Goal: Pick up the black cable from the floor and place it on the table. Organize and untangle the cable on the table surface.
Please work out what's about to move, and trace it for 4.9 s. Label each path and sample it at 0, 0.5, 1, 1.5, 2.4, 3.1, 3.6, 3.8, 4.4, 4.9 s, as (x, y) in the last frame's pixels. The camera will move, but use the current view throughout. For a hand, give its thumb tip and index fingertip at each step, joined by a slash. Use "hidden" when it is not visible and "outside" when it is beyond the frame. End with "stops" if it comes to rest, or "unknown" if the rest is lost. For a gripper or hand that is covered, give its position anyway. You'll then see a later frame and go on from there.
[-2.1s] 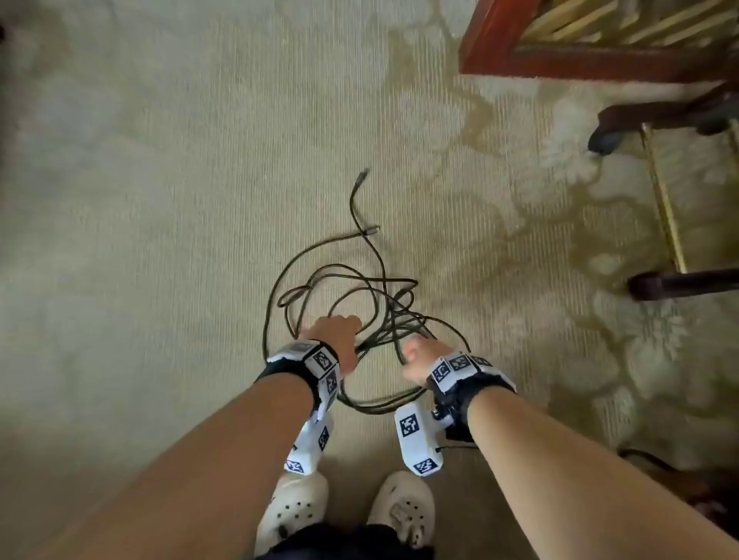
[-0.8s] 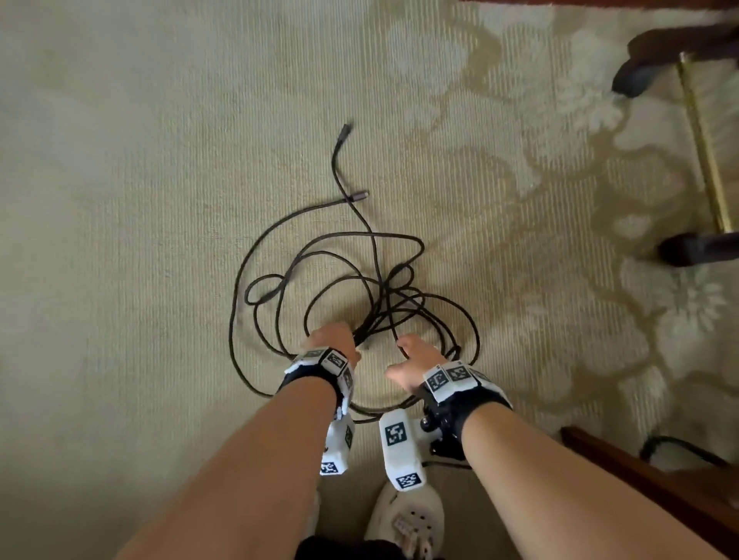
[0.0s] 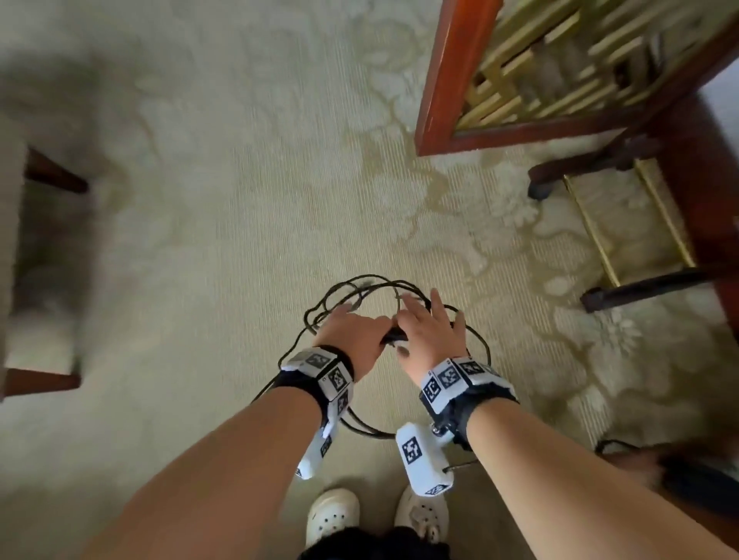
left hand: (384, 335)/(379, 331) (545, 121)/(497, 115) unknown
right hand: (399, 345)/(394, 321) (709, 134)/(693, 130) unknown

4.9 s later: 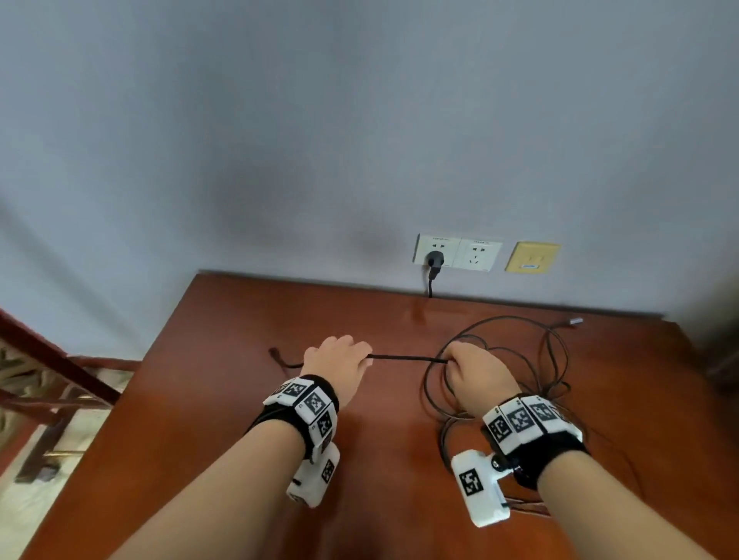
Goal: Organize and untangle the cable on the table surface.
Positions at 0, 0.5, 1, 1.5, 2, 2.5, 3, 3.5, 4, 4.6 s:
long black cable: (439, 375) (459, 389) (466, 400) (472, 414) (478, 420) (480, 439) (484, 434) (484, 454) stops
left hand: (372, 352)/(369, 354) (407, 315)/(405, 314) (414, 305)/(406, 311) (450, 317)/(436, 319) (390, 301)/(379, 308) (472, 320)/(441, 341) (435, 317)/(394, 335) (482, 321)/(457, 339) (439, 347)/(397, 362) (468, 362)/(459, 374)
right hand: (450, 360)/(442, 362) (466, 313)/(459, 315) (478, 305)/(468, 303) (456, 315)/(457, 324) (490, 323)/(491, 331) (467, 329)/(474, 335) (512, 333)/(490, 334) (482, 344)/(481, 356) (519, 361)/(512, 370) (477, 370)/(446, 359)

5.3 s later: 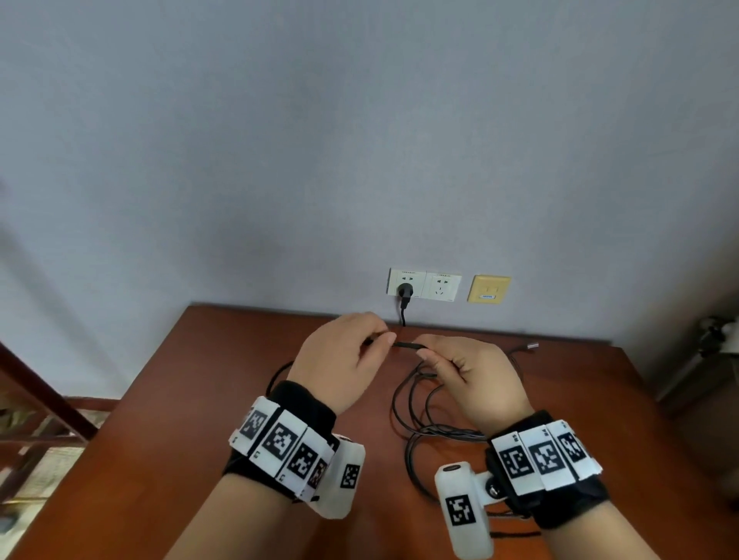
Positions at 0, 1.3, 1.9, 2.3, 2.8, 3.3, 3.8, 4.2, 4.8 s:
long black cable: (423, 424) (411, 424) (407, 426) (413, 431) (427, 435) stops
left hand: (392, 335)/(387, 346) (398, 358)/(359, 377) (377, 343)/(369, 356) (409, 341)/(383, 363) (395, 346)/(362, 360) (424, 340)/(421, 354) (413, 346)/(391, 363) (420, 334)/(411, 352) (390, 351)/(353, 361)
right hand: (421, 348)/(406, 346) (403, 366)/(415, 388) (401, 351)/(404, 368) (411, 351)/(418, 369) (437, 356)/(443, 373) (426, 350)/(426, 358) (448, 358)/(450, 372) (429, 348)/(423, 358) (440, 362)/(439, 376)

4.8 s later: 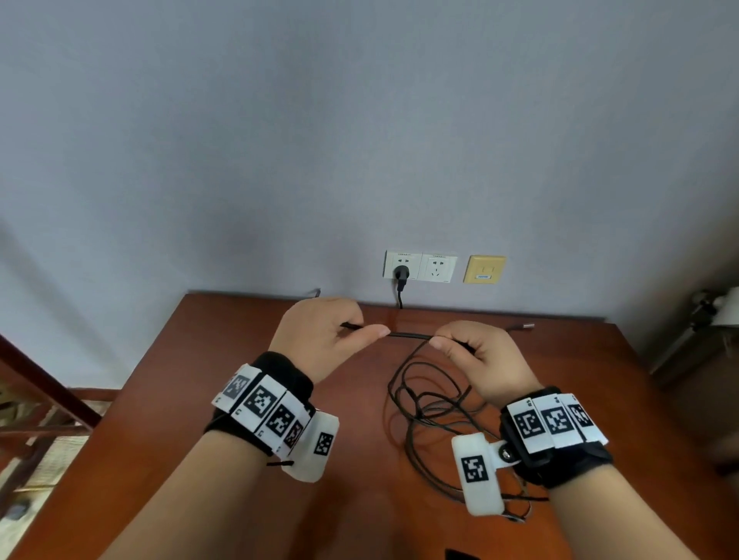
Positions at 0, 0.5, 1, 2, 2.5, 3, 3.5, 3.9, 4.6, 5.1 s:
long black cable: (421, 404) (418, 409) (439, 397) (428, 406) (434, 398) (418, 397) (430, 396) (417, 396) (405, 383) (400, 369)
left hand: (386, 327)/(350, 339) (403, 328)/(394, 348) (375, 342)/(345, 362) (405, 341)/(374, 363) (369, 321)/(355, 349) (415, 343)/(401, 361) (390, 346)/(367, 362) (421, 343)/(403, 358) (404, 327)/(389, 343) (394, 294)/(377, 310)
right hand: (435, 337)/(434, 351) (408, 334)/(401, 337) (439, 349)/(434, 356) (419, 350)/(416, 355) (437, 344)/(432, 353) (415, 347)/(414, 358) (429, 353)/(423, 363) (416, 351)/(405, 359) (408, 387)/(418, 396) (428, 393)/(414, 393)

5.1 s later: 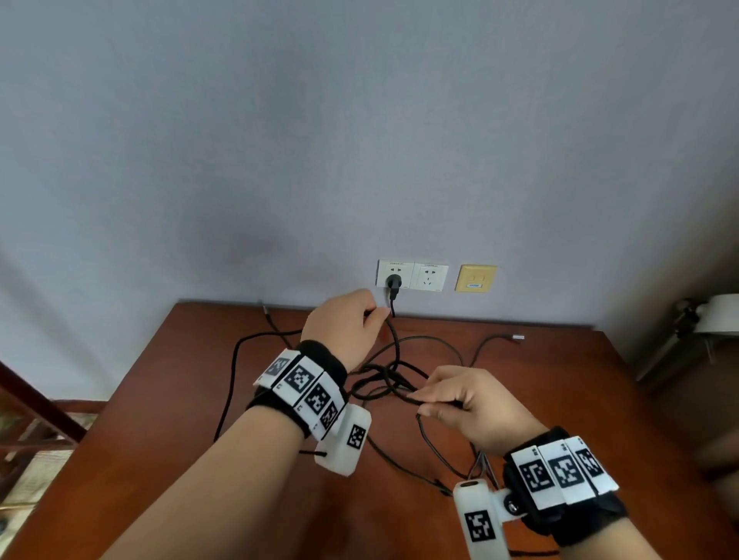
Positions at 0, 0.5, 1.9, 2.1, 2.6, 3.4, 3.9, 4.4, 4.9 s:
long black cable: (393, 379) (408, 355) (432, 379) (425, 375) (419, 385) (415, 377) (390, 385) (377, 380) (386, 385)
left hand: (386, 304)/(370, 320) (383, 288)/(370, 310) (374, 295)/(363, 315) (377, 305)/(388, 314) (400, 301)/(403, 315) (388, 324)/(404, 298) (393, 325)/(408, 318) (358, 315)/(373, 315) (377, 325)/(396, 320)
right hand: (421, 403)/(407, 403) (463, 354)/(456, 354) (446, 315)/(443, 320) (432, 315)/(426, 321) (404, 362)/(412, 318) (421, 324)/(436, 338) (419, 335)/(412, 310) (447, 310)/(454, 318) (411, 342)/(396, 326)

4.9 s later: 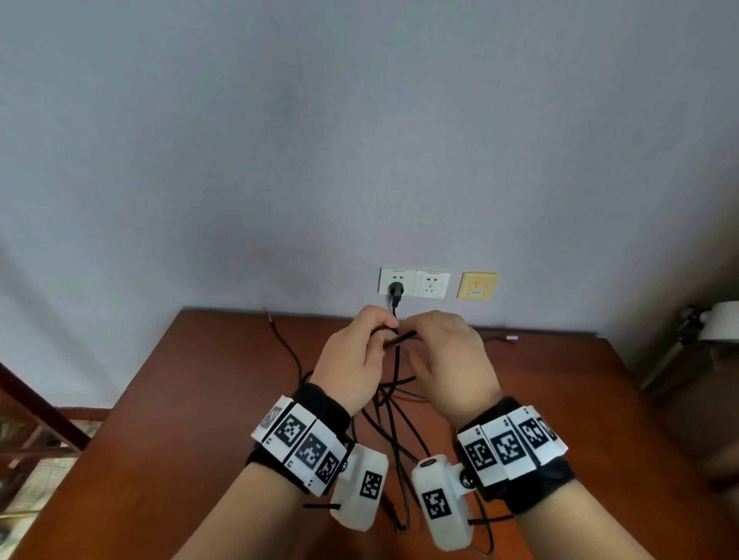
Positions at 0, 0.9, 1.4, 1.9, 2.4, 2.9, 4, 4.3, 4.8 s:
long black cable: (388, 393) (386, 402) (384, 400) (376, 397) (374, 411) (369, 412) (365, 418) (364, 418) (355, 414)
left hand: (379, 333)/(398, 328) (401, 349)/(408, 322) (388, 353)/(408, 342) (382, 342)/(394, 342) (389, 351)/(410, 336) (393, 349)/(405, 346) (388, 347)/(403, 341) (394, 362)/(402, 348) (358, 351)/(369, 346)
right hand: (413, 349)/(398, 334) (414, 338)/(403, 332) (414, 335)/(410, 337) (459, 329)/(475, 267) (406, 340)/(399, 336) (425, 343)/(407, 309) (405, 352)/(387, 333) (404, 341)/(400, 337) (488, 313)/(486, 308)

